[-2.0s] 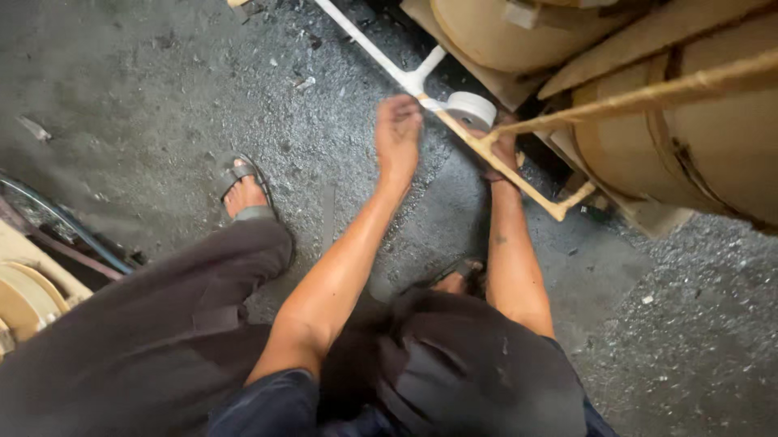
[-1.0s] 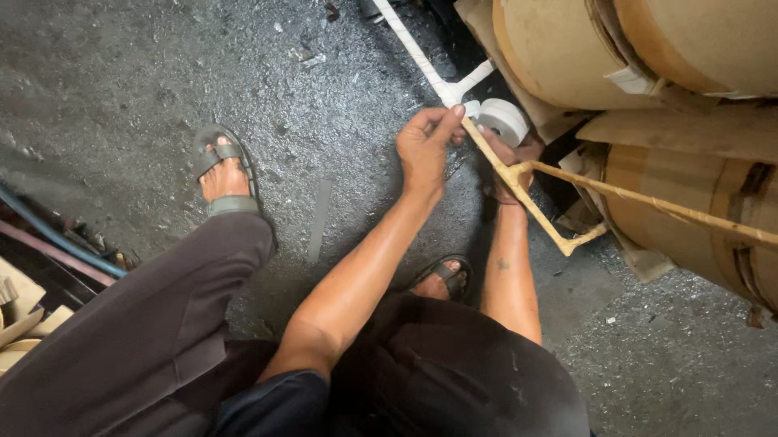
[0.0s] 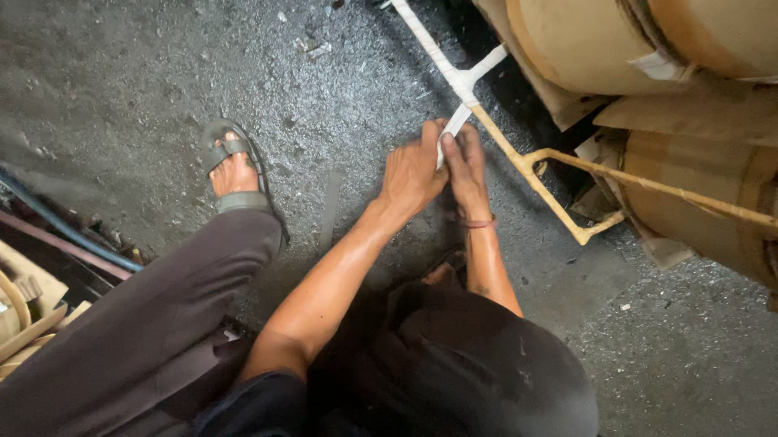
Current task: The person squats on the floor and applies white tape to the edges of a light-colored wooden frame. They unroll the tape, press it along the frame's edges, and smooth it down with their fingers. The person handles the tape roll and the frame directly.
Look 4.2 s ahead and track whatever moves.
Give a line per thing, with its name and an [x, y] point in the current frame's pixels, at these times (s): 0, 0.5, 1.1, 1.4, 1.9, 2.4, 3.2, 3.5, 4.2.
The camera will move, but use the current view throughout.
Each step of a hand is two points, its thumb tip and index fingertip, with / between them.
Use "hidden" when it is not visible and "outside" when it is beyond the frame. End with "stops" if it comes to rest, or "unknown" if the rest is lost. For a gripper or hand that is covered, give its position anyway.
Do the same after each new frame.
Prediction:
white tape roll: [445, 146] [434, 157] [419, 170] [441, 159] [525, 127] [480, 136] [489, 126] [528, 107] [523, 121]
left hand: [442, 156]/[432, 140] [451, 124]/[454, 110] [455, 119]/[449, 115] [435, 181]/[445, 142] [527, 141]/[546, 124] [492, 154]/[477, 123] [512, 139]/[497, 109] [578, 135]/[554, 97] [502, 156]/[500, 142]
right hand: [448, 144]/[448, 128] [428, 159]/[451, 134] [421, 157]/[424, 127] [451, 154]/[437, 116] [499, 134]/[508, 111] [483, 143]/[494, 120] [506, 138]/[481, 127] [497, 117]/[490, 99] [504, 127]/[502, 111]

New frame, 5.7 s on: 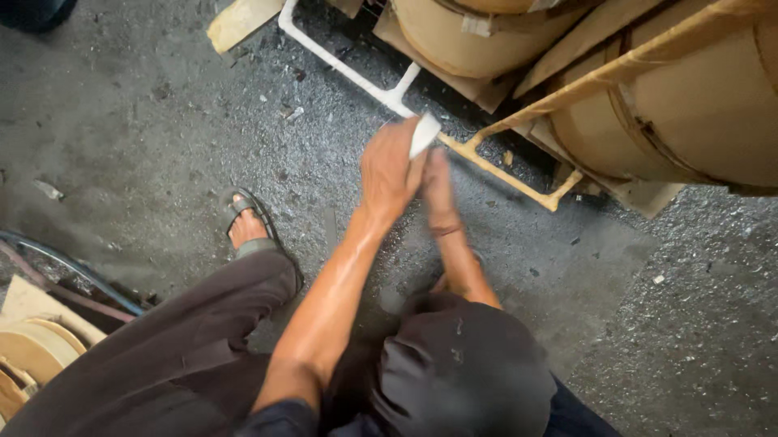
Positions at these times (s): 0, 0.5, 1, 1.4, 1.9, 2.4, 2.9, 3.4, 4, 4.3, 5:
white tape roll: [422, 136] [434, 127] [442, 122] [395, 139] [372, 181] [442, 107] [441, 133] [426, 165] [436, 110] [445, 121] [435, 157]
left hand: [424, 147]/[416, 116] [478, 108]/[458, 86] [388, 143]/[391, 116] [403, 135]/[403, 128] [371, 177]/[363, 141] [445, 131]/[430, 96] [426, 131]/[415, 115] [432, 142]/[429, 145] [443, 114]/[416, 89] [445, 97]/[423, 93] [419, 132]/[412, 124]
right hand: [434, 155]/[414, 148] [469, 112]/[461, 107] [435, 136]/[445, 123] [412, 158]/[399, 152] [398, 180]/[382, 175] [442, 139]/[445, 117] [433, 145]/[447, 125] [442, 161]/[420, 151] [471, 119]/[445, 113] [459, 107]/[438, 105] [455, 150]/[439, 154]

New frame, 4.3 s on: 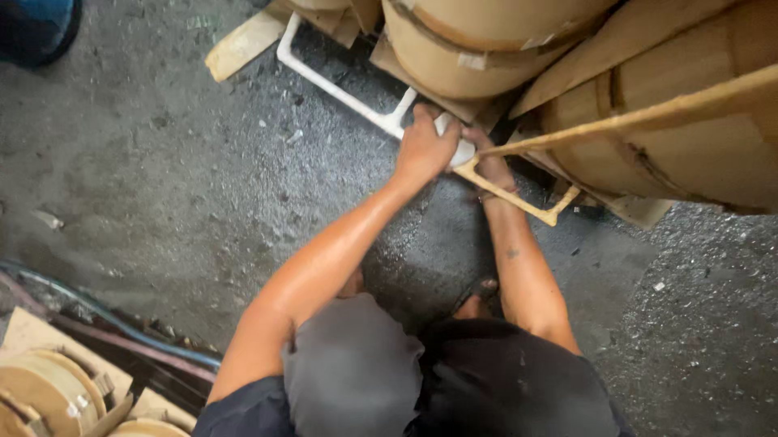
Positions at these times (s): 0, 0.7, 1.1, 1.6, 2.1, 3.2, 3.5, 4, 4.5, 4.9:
white tape roll: [455, 141] [444, 177] [438, 190] [445, 183] [453, 160] [464, 167] [480, 170] [461, 166] [464, 111] [486, 117]
left hand: [455, 119]/[433, 115] [430, 154]/[422, 146] [438, 165]/[438, 171] [460, 189]/[447, 167] [459, 146]/[445, 145] [486, 155]/[454, 158] [459, 160]/[448, 149] [471, 169]/[458, 148] [464, 96]/[452, 114] [493, 81]/[473, 79]
right hand: [468, 127]/[447, 125] [464, 169]/[448, 172] [457, 177]/[429, 173] [456, 186]/[436, 173] [480, 171]/[464, 171] [487, 144]/[473, 149] [496, 167]/[481, 163] [472, 186]/[444, 171] [481, 140]/[472, 131] [489, 108]/[476, 108]

